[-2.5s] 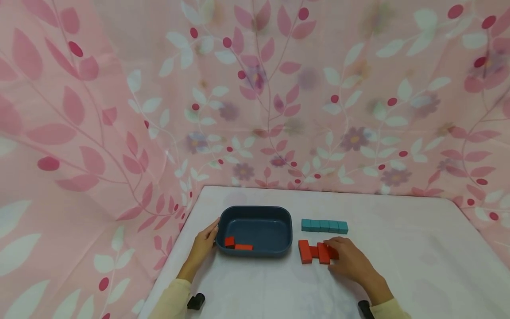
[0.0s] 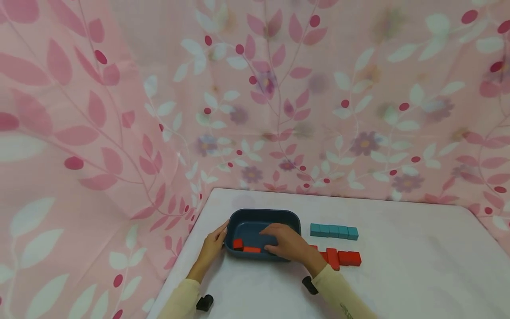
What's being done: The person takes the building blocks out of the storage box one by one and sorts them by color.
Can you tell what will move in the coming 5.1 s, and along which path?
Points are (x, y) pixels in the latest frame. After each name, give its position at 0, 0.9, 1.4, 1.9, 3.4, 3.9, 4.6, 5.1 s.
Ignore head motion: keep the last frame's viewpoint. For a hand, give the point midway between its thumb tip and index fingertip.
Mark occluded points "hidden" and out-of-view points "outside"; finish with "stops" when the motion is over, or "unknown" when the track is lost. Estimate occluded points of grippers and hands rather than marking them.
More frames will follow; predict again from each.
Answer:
flat red rectangular block: (252, 250) (251, 249) (254, 245) (267, 238) (315, 273) (320, 281) stops
right hand: (260, 243) (248, 252) (250, 248) (263, 241) (309, 275) (314, 284) stops

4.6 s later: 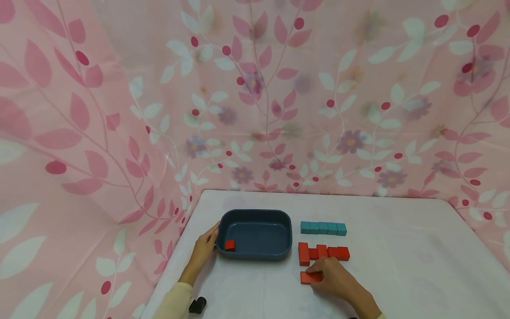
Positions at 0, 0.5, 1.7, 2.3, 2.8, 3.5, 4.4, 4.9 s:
small red cube block: (229, 245) (229, 245) (229, 245) (229, 245) (229, 244) (230, 243) (236, 236) (256, 230)
right hand: (306, 282) (304, 281) (239, 235) (231, 244) (226, 248) (226, 248) (233, 239) (253, 232)

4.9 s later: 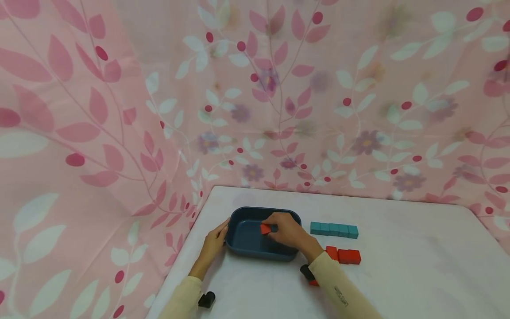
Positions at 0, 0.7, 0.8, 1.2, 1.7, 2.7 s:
small red cube block: (265, 229) (301, 231) (306, 233) (320, 245) (335, 265) (338, 280)
right hand: (262, 230) (298, 234) (303, 236) (317, 248) (332, 267) (335, 282)

